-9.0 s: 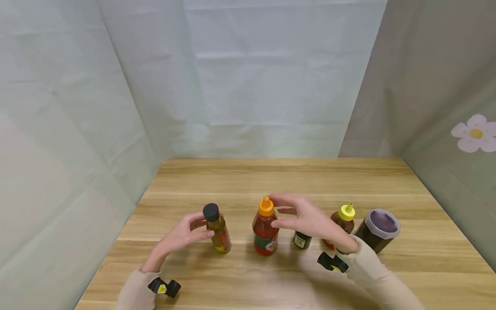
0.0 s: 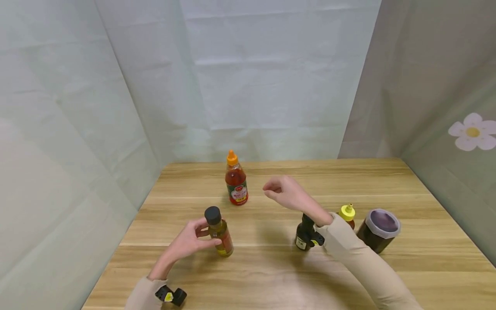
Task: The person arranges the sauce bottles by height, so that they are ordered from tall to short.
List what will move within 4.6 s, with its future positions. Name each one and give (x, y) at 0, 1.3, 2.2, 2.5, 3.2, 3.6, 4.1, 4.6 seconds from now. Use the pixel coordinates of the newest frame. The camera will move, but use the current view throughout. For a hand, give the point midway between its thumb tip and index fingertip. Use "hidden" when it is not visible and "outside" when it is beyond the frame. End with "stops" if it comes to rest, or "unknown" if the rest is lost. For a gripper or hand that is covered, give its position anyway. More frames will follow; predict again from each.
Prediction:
yellow oil bottle with black cap: (219, 233) (219, 234) (220, 234) (219, 233) (218, 232) (216, 231) (220, 226) (225, 221)
left hand: (213, 231) (213, 232) (213, 232) (213, 231) (211, 229) (209, 227) (214, 223) (220, 216)
right hand: (256, 192) (287, 200) (296, 228) (297, 231) stops

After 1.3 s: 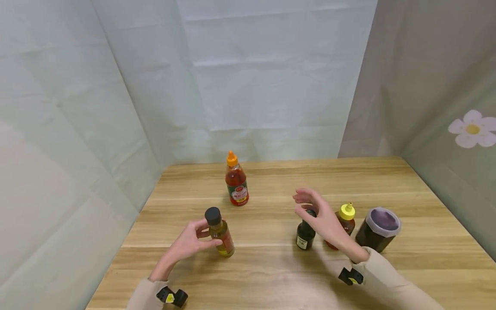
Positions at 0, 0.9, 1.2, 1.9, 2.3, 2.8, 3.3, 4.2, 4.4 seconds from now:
yellow oil bottle with black cap: (220, 234) (220, 234) (220, 234) (218, 233) (216, 231) (221, 226) (225, 221) (232, 217) (233, 217)
left hand: (213, 232) (213, 232) (213, 232) (212, 230) (210, 228) (215, 223) (220, 217) (228, 213) (228, 212)
right hand: (287, 200) (297, 227) (298, 230) stops

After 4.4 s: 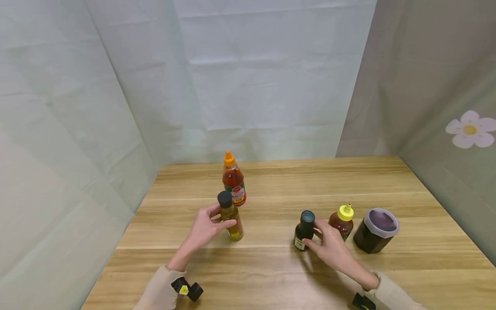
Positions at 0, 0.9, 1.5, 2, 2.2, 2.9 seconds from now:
yellow oil bottle with black cap: (230, 218) (237, 211) (243, 205) (251, 199) (253, 197) (260, 191)
left hand: (225, 213) (232, 205) (238, 200) (246, 194) (249, 193) (255, 186)

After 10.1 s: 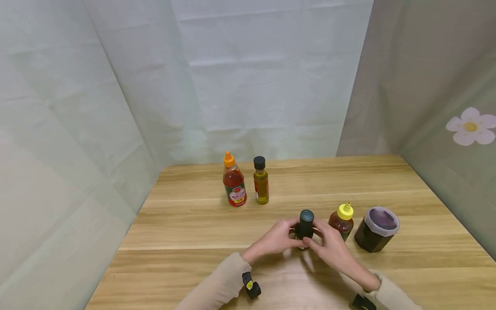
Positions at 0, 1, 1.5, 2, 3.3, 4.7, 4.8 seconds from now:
small red sauce bottle with yellow cap: (340, 225) (340, 225) (340, 225) (340, 225) (337, 227) (324, 204) (322, 203)
right hand: (295, 231) (312, 229) (333, 218) (348, 215) (332, 223) (316, 202) (314, 201)

